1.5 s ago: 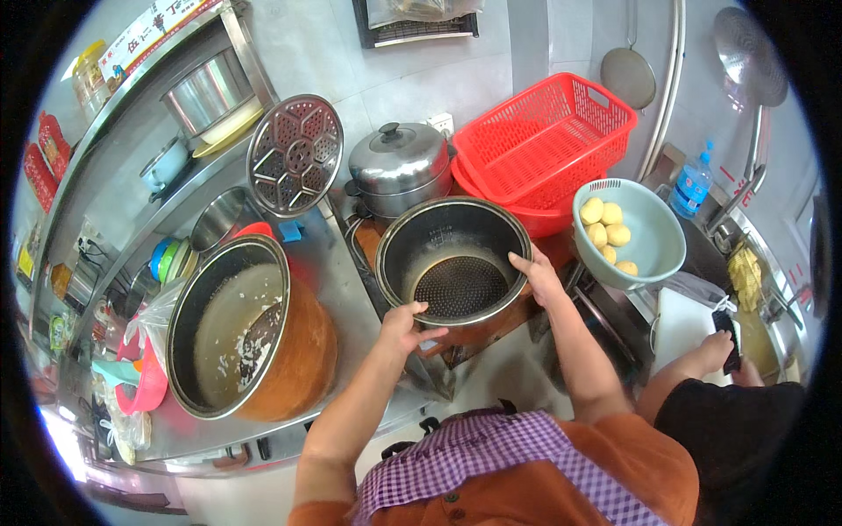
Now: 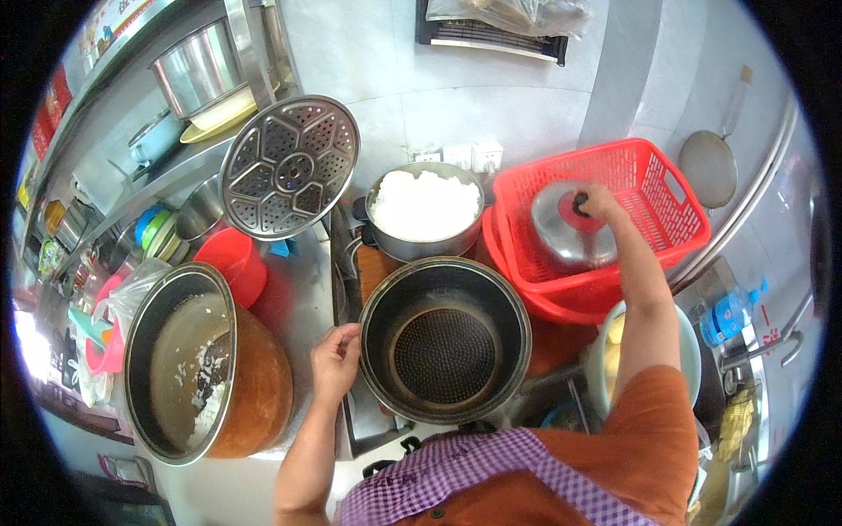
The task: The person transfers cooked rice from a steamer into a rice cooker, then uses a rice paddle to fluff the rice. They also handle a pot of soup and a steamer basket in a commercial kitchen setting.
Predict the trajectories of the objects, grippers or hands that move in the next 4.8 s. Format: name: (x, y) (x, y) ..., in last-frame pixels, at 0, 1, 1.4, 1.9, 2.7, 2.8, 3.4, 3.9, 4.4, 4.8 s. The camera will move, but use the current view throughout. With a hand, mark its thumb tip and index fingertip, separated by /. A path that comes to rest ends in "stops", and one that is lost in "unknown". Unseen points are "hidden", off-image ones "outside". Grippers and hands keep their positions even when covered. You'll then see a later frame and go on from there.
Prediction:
steel steamer basket: (424, 218) (432, 209) (438, 211) (438, 208) (442, 213) (441, 212) (468, 190) (441, 206) (427, 212) (427, 212)
black plastic steamer handle: (360, 209) (367, 201) (509, 163) hidden hidden hidden hidden hidden hidden hidden
mound of cooked white rice: (424, 205) (432, 202) (434, 204) (435, 204) (438, 204) (437, 204) (461, 185) (433, 210) (425, 208) (425, 208)
left hand: (355, 339)/(356, 328) (369, 162)/(377, 169) (395, 174)/(385, 168) (399, 198)/(401, 192) (354, 243)/(352, 237) (356, 246)/(351, 239) (358, 314)/(355, 295) (337, 443)/(333, 414) (339, 447)/(337, 436) (317, 461)/(312, 448)
right hand: (582, 206)/(578, 196) (486, 169)/(481, 181) (559, 166)/(562, 167) (556, 185)/(556, 185) (500, 181)/(504, 188) (500, 181)/(504, 186) (519, 163)/(516, 164) (397, 199)/(394, 199) (396, 358)/(400, 359) (331, 459)/(310, 436)

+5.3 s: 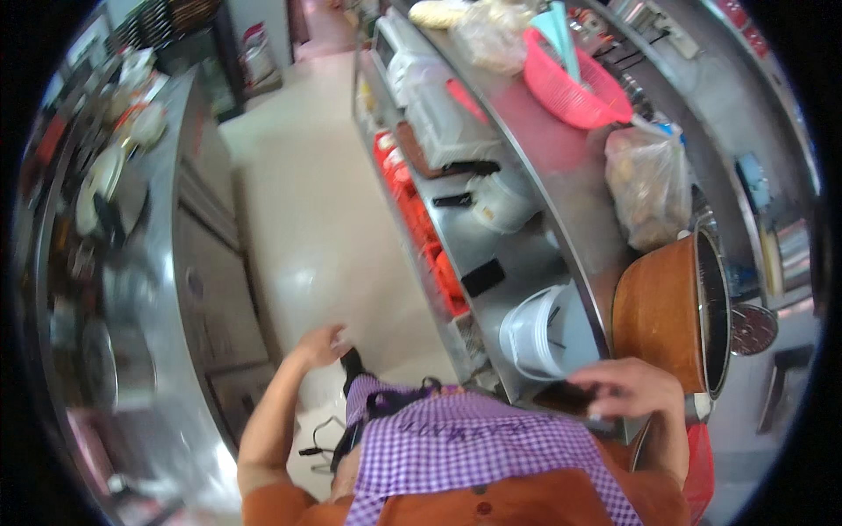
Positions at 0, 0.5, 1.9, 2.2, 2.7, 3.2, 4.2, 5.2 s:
steel steamer basket: (703, 390) (703, 390) (703, 390) (703, 390) (703, 390) (703, 390) (684, 380) (714, 410)
teal cleaning cloth: (558, 37) (558, 37) (534, 434) (556, 525) (681, 461) (701, 384) (668, 347) (696, 371)
mound of cooked white rice: (708, 391) (708, 391) (708, 391) (708, 391) (708, 391) (708, 391) (690, 380) (702, 423)
left hand: (350, 349)/(344, 327) (294, 298)/(295, 286) (483, 349)/(541, 358) outside/(609, 500) (685, 435)/(705, 422) (699, 367)/(721, 355) (691, 332)/(680, 334) (705, 358)/(709, 350)
right hand: (597, 412)/(580, 379) (522, 271)/(513, 241) (530, 459)/(518, 458) (577, 503)/(571, 492) (698, 472)/(702, 461) (703, 429)/(703, 424) (703, 412)/(699, 408) (694, 463)/(701, 460)

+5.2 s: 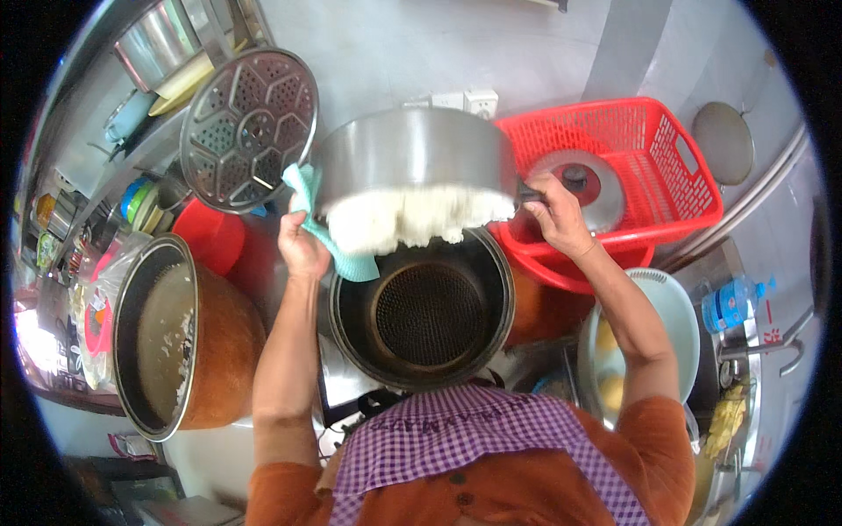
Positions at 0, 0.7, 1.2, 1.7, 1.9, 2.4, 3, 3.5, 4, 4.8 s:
steel steamer basket: (416, 171) (423, 291) (443, 288) (472, 199) (405, 198) (82, 414) outside outside outside hidden
teal cleaning cloth: (322, 226) (324, 287) (323, 269) (274, 359) (175, 465) hidden hidden outside hidden hidden
left hand: (299, 215)/(311, 186) (321, 257)/(335, 247) (325, 245)/(334, 238) (273, 250)/(301, 230) (181, 340)/(206, 300) outside/(135, 507) unknown
right hand: (531, 206)/(531, 190) (543, 278)/(533, 266) (551, 271)/(544, 254) (615, 190)/(607, 161) (604, 154)/(590, 120) (76, 277)/(83, 242) (127, 471)/(122, 463) outside outside (277, 522)/(277, 512)

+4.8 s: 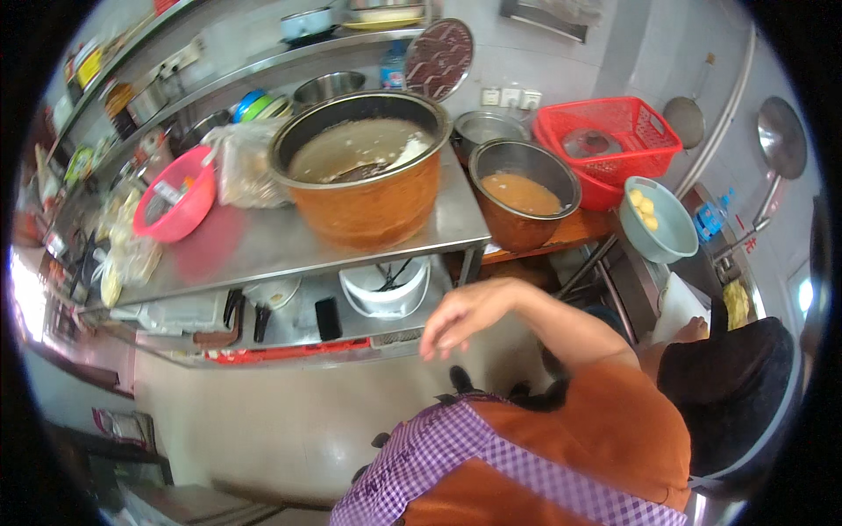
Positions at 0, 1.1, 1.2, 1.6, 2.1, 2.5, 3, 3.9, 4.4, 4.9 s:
domed steel lid with black knob: (589, 143) (589, 143) (589, 143) (600, 142) (607, 150) (610, 151) (610, 147) (605, 155) stops
left hand: outside (443, 228)/(440, 233) (441, 227)/(438, 230) (434, 223)/(431, 226) (535, 148)/(530, 140) (561, 155)/(560, 158) (578, 159)/(573, 162) (469, 173)/(455, 161) (457, 181)/(434, 174) (463, 179)/(453, 164)
right hand: (445, 347)/(430, 351) (599, 158)/(593, 150) (602, 166)/(595, 161) (609, 164)/(600, 158) (612, 177)/(608, 175) (623, 183)/(618, 181) (622, 183)/(612, 175) (524, 150)/(522, 149) (518, 146)/(516, 146) (530, 104)/(528, 100)

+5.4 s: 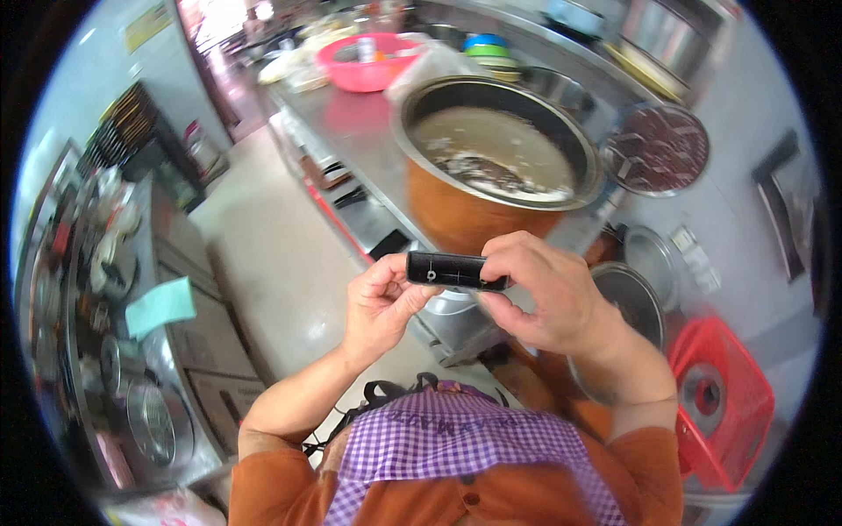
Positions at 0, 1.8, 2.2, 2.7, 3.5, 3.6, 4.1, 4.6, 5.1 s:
steel steamer basket: (158, 426) (153, 434) (151, 435) (151, 415) (154, 408) (155, 408) (151, 419) stops
black plastic steamer handle: (455, 270) (163, 475) (156, 472) (154, 456) (141, 458) stops
left hand: (433, 291)/(432, 265) (174, 475)/(174, 474) (168, 472)/(169, 471) (168, 456)/(170, 453) (170, 466)/(174, 468) (166, 465)/(172, 469) (137, 441)/(139, 441) (203, 270)/(201, 263) (266, 269)/(264, 255)
right hand: (496, 295)/(502, 273) (158, 360)/(161, 363) (157, 364)/(160, 367) (163, 339)/(166, 340) (162, 347)/(166, 348) (164, 351)/(169, 351) (168, 371)/(171, 367) (581, 334)/(582, 331) (575, 304)/(589, 313)

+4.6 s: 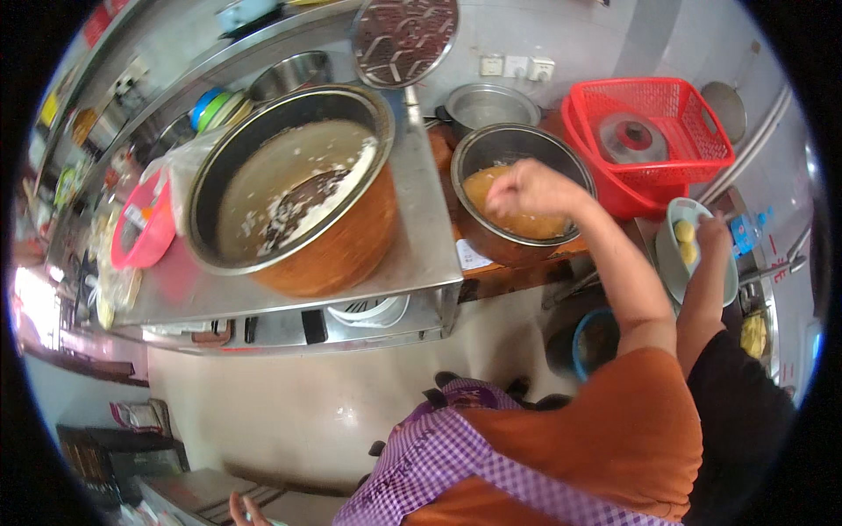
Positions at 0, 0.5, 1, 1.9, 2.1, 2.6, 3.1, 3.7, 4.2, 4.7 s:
round yellow perforated steamer mat: (513, 204) (513, 204) (533, 190) outside outside outside outside outside outside outside
left hand: (244, 499)/(237, 495) (267, 448)/(254, 441) (272, 454)/(257, 445) (252, 519)/(232, 502) outside outside outside outside outside outside
right hand: (494, 218)/(493, 214) (467, 199)/(483, 191) (523, 160)/(527, 163) unknown

